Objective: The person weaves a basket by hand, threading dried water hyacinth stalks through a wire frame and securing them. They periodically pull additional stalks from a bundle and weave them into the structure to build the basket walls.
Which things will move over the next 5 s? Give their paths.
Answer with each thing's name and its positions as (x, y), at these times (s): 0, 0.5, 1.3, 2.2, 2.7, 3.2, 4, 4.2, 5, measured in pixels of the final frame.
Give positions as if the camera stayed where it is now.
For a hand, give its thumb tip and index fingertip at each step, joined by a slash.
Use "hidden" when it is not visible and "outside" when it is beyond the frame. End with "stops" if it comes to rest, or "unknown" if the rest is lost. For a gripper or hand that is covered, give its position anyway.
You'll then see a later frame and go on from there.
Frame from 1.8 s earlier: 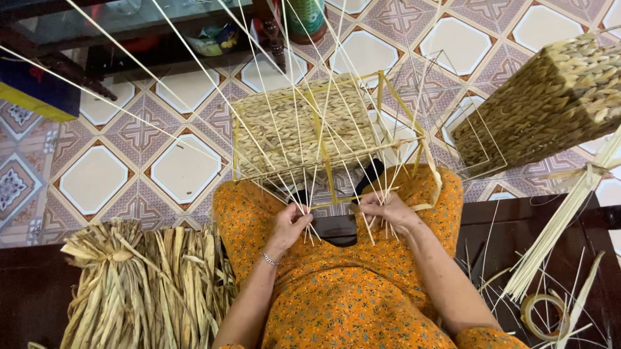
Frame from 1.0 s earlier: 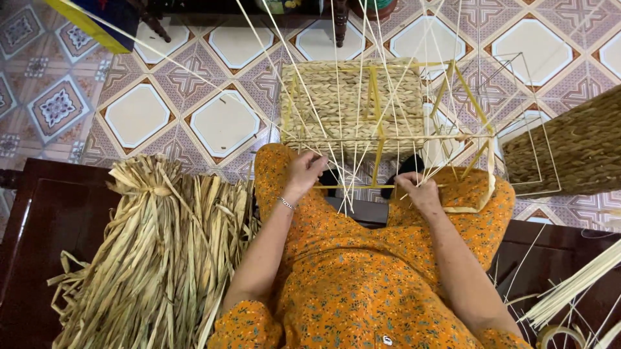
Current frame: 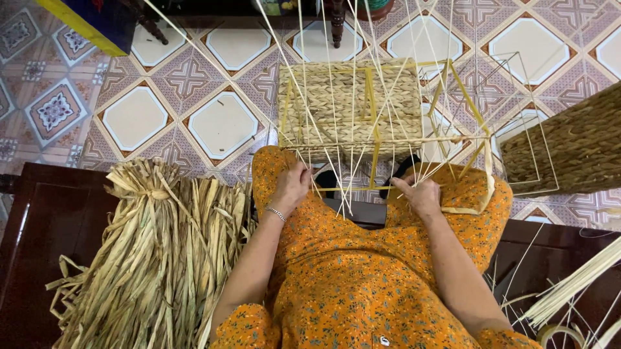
yellow wire basket frame with thin stakes: (376, 131) (374, 130) (372, 130) (380, 122) (363, 98) (358, 90) (354, 101) (358, 101) (360, 101)
left hand: (310, 171)/(308, 176) (310, 173)/(309, 176) (310, 171)/(308, 169) (287, 135)/(291, 138) (273, 115)/(277, 114) (276, 123)/(277, 113) (279, 132)/(275, 121) (283, 136)/(281, 125) (288, 136)/(283, 123)
right hand: (393, 182)/(405, 188) (406, 182)/(413, 175) (419, 191)/(423, 193) (489, 128)/(473, 131) (467, 112)/(454, 114) (459, 121)/(453, 120) (428, 143)/(445, 127) (430, 139)/(450, 125) (428, 140)/(452, 127)

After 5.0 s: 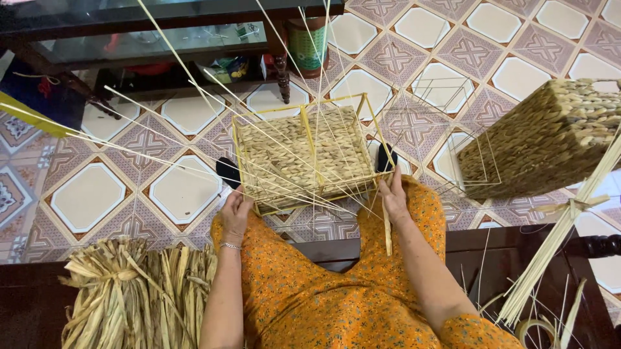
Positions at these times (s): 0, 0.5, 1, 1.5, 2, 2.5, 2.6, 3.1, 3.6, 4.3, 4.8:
left hand: (249, 198)/(243, 186) (241, 192)/(244, 192) (245, 193)/(245, 197) (272, 202)/(247, 182) (280, 168)/(277, 168) (278, 164)/(261, 154) (272, 162)/(246, 150) (265, 161)/(252, 151) (278, 154)/(276, 148) (267, 152)/(267, 147) (269, 161)/(244, 147)
right hand: (380, 181)/(398, 165) (366, 194)/(365, 192) (369, 207)/(366, 198) (371, 208)/(385, 192) (304, 236)/(313, 214) (310, 239)/(305, 234) (313, 241)/(317, 241) (312, 201)/(316, 188) (312, 180)/(310, 176) (302, 181)/(299, 166) (267, 217)/(260, 208)

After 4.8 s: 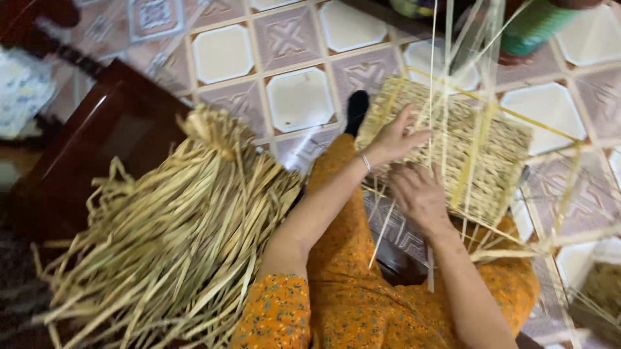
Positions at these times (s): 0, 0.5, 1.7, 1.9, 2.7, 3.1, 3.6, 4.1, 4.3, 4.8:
yellow wire basket frame with thin stakes: (474, 165) (459, 152) (461, 152) (461, 152) (471, 165) (475, 163) (472, 163) (476, 164) stops
dried water hyacinth stalk: hidden hidden (286, 186) (332, 212) (390, 223) (404, 203) (375, 164) stops
left hand: (429, 134)/(411, 103) (233, 175)/(220, 159) (294, 170)/(294, 164) (353, 177)/(351, 169) (375, 142)/(373, 139) (330, 128)/(312, 119) (367, 165)/(369, 148) (372, 167)/(374, 169) (373, 163)/(376, 154) (367, 161)/(365, 154)
right hand: (393, 187)/(393, 174) (386, 175)/(386, 162) (368, 202)/(364, 196) (344, 208)/(342, 185) (381, 165)/(380, 155) (393, 181)/(392, 172) (390, 173)/(389, 170) (388, 166)/(390, 163) (388, 172)/(391, 164) (385, 164)/(387, 159)

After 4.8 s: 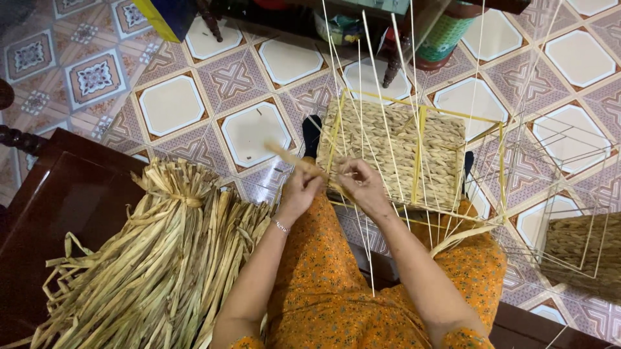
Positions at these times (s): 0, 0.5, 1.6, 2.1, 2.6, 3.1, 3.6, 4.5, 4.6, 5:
dried water hyacinth stalk: (332, 181) (345, 185) (352, 186) (358, 192) (367, 193) (375, 201) (364, 197) stops
left hand: (321, 178)/(318, 172) (341, 186)/(338, 185) (356, 173)/(345, 176) (351, 185)/(347, 179) (346, 197)/(357, 180) (363, 192)/(351, 192) (348, 188)/(346, 191) (352, 184)/(352, 141) (354, 181)/(354, 164) (362, 181)/(361, 182)
right hand: (338, 177)/(339, 172) (356, 174)/(357, 168) (352, 199)/(353, 188) (361, 194)/(372, 185) (391, 191)/(392, 193) (401, 191)/(407, 202) (367, 188)/(379, 191) (378, 193)/(377, 192) (377, 193)/(378, 189) (380, 191)/(384, 184)

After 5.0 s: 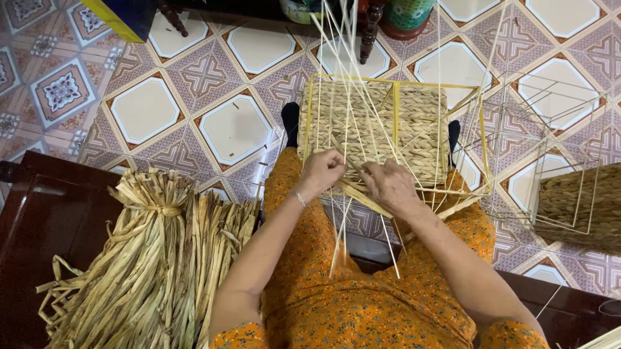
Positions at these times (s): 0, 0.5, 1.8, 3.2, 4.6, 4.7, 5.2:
dried water hyacinth stalk: (349, 188) (348, 187) (353, 182) (356, 173) (366, 189) (368, 189) (372, 187)
left hand: (343, 168)/(342, 169) (339, 176)/(342, 172) (348, 178)/(342, 175) (353, 167)/(353, 163) (357, 172)/(353, 158) (359, 171)/(353, 146) (361, 191)/(364, 191)
right hand: (362, 176)/(366, 167) (364, 192)/(367, 192) (360, 176)/(372, 171) (361, 165)/(360, 158) (392, 201)/(394, 208) (396, 202)/(393, 208) (370, 173)/(364, 167)

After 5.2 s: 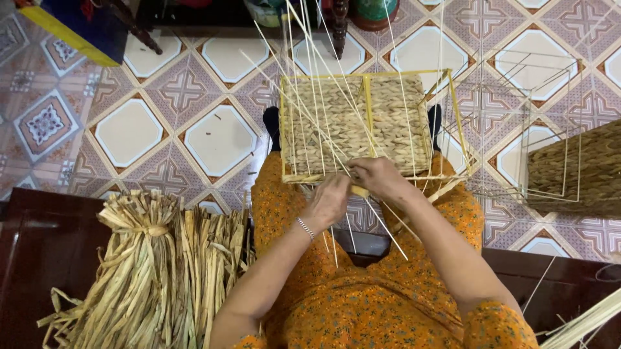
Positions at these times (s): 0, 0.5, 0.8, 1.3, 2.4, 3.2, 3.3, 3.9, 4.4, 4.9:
yellow wire basket frame with thin stakes: (371, 134) (365, 131) (372, 129) (368, 129) (359, 138) stops
dried water hyacinth stalk: (351, 184) (340, 171) (353, 176) stops
dried water hyacinth stalk: hidden hidden hidden hidden hidden hidden hidden hidden (238, 280) (247, 291)
left hand: (344, 189)/(347, 189) (339, 166)/(332, 160) (359, 183)/(359, 176) (353, 167)/(347, 167) (228, 250)/(231, 248) (218, 234)/(218, 238) (224, 238)/(218, 257) (219, 228)/(226, 229) (240, 240)/(241, 239) (277, 231)/(278, 231)
right hand: (348, 170)/(342, 165) (350, 173)/(346, 169) (358, 173)/(353, 162) (367, 172)/(376, 182) (369, 174)/(374, 172) (308, 229)/(304, 234) (306, 229)/(302, 233) (295, 230)/(291, 231) (298, 232)/(294, 231) (296, 218)/(292, 217)

